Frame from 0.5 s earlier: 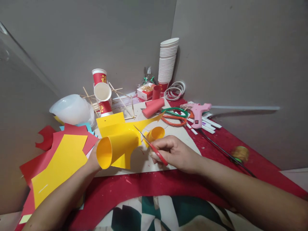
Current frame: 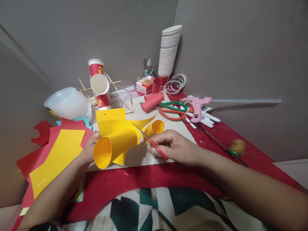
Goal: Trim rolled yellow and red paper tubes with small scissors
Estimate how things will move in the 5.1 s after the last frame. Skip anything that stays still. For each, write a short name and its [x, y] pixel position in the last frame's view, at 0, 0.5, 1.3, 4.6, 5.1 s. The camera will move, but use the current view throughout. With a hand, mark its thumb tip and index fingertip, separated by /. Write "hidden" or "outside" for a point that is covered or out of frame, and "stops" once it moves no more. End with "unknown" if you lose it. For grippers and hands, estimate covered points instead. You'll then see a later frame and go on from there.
yellow paper tube: [115, 144] [116, 149] [118, 129] hidden [111, 153]
yellow paper sheet: [114, 119] [117, 120] [129, 106] hidden [124, 118]
small red-handled scissors: [151, 142] [154, 145] [152, 136] [147, 148] [148, 149]
right hand: [145, 155]/[164, 157] [150, 157]/[170, 159] [145, 144]/[159, 155] [145, 161]/[163, 165] [146, 159]/[165, 166]

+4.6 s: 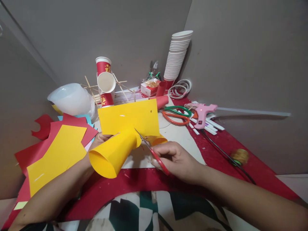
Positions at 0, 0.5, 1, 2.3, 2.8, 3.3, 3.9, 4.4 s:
yellow paper tube: hidden [114, 152] [113, 157] hidden [115, 138] [109, 137] [109, 146] [110, 145]
yellow paper sheet: hidden [130, 117] [135, 123] hidden [147, 121] [142, 128] [132, 119] [137, 121]
small red-handled scissors: [152, 150] [153, 151] [152, 153] [156, 143] [150, 148] [146, 155] [151, 158] [149, 150]
right hand: [149, 163]/[167, 169] [150, 161]/[169, 170] [148, 165]/[167, 171] [150, 155]/[165, 169] [147, 155]/[155, 168] [141, 166]/[149, 173] [152, 173]/[159, 189] [146, 158]/[157, 180]

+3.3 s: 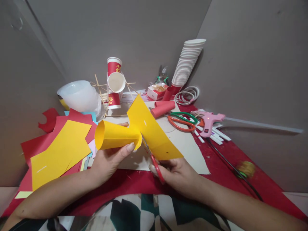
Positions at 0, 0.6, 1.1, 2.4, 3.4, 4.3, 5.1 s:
yellow paper tube: [117, 135] [119, 143] [125, 143] [123, 138] [128, 135] [130, 136] [127, 136]
yellow paper sheet: [150, 130] [143, 119] [150, 122] [152, 124] [157, 127] [159, 130] [160, 131]
small red-handled scissors: [152, 157] [159, 159] [156, 152] [156, 150] [154, 148] stops
left hand: [130, 144]/[121, 123] [130, 140]/[123, 122] [134, 144]/[129, 123] [127, 142]/[122, 125] [133, 143]/[125, 124] [133, 145]/[128, 127] [125, 145]/[122, 127]
right hand: [147, 167]/[154, 175] [162, 174]/[164, 191] [154, 159]/[162, 182] [155, 155]/[159, 179] [152, 151]/[155, 174] [151, 148]/[160, 171] [150, 150]/[164, 171]

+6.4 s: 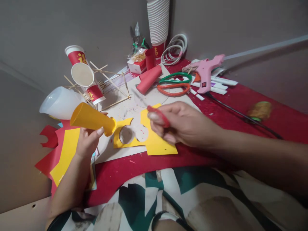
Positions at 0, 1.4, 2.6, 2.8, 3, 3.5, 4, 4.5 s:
yellow paper tube: [92, 119] [130, 96] stops
yellow paper tube: [154, 122] [154, 122] [154, 122] [154, 122] [154, 122] [148, 132] [158, 129] [148, 134]
yellow paper sheet: [152, 135] [151, 134] [54, 148] [75, 147] stops
small red-handled scissors: [150, 108] [162, 86] [164, 83] [164, 80] [165, 79] [165, 78] [156, 91] [147, 105]
left hand: [103, 128]/[103, 116] [139, 146]/[135, 134] [48, 147]/[38, 150] [76, 137]/[69, 128] [156, 138]/[138, 116] [150, 129]/[137, 111] [158, 129]/[149, 116] [154, 132]/[147, 117]
right hand: [144, 115]/[162, 132] [150, 95]/[164, 108] [153, 91]/[164, 103] [154, 88]/[165, 102] [156, 86]/[163, 102] [156, 89]/[162, 101] [150, 90]/[148, 106] [143, 108]/[146, 118]

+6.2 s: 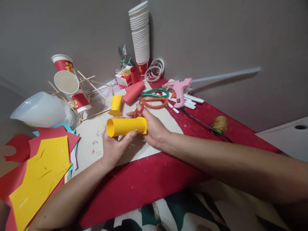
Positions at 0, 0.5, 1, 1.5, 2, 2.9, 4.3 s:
yellow paper tube: [127, 126] [116, 134] [124, 138] [112, 128] [119, 125] [123, 118] [118, 123]
small red-handled scissors: [140, 107] [144, 101] [139, 104] [139, 104] [138, 108] [145, 104] [143, 117]
left hand: [136, 130]/[126, 120] [129, 136]/[114, 123] [133, 140]/[126, 129] [126, 130]/[118, 121] [128, 131]/[122, 123] [118, 121]/[124, 119] [111, 119]/[115, 118]
right hand: [139, 100]/[132, 115] [143, 94]/[135, 109] [136, 104]/[129, 115] [135, 103]/[130, 113] [128, 129]/[120, 124] [134, 121]/[127, 112] [133, 134]/[124, 124]

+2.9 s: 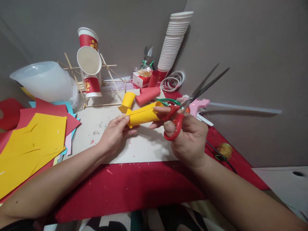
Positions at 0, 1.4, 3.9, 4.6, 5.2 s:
yellow paper tube: [144, 115] [130, 118] [117, 120] [106, 111] [113, 115]
small red-handled scissors: [183, 107] [186, 119] [133, 136] [136, 116] [142, 116]
left hand: [131, 116]/[136, 116] [122, 113]/[126, 113] [125, 123]/[128, 123] [117, 111]/[126, 106] [117, 106]/[122, 106]
right hand: [162, 121]/[154, 110] [166, 134]/[150, 121] [127, 141]/[131, 146] [127, 119]/[132, 129] [133, 123]/[145, 131]

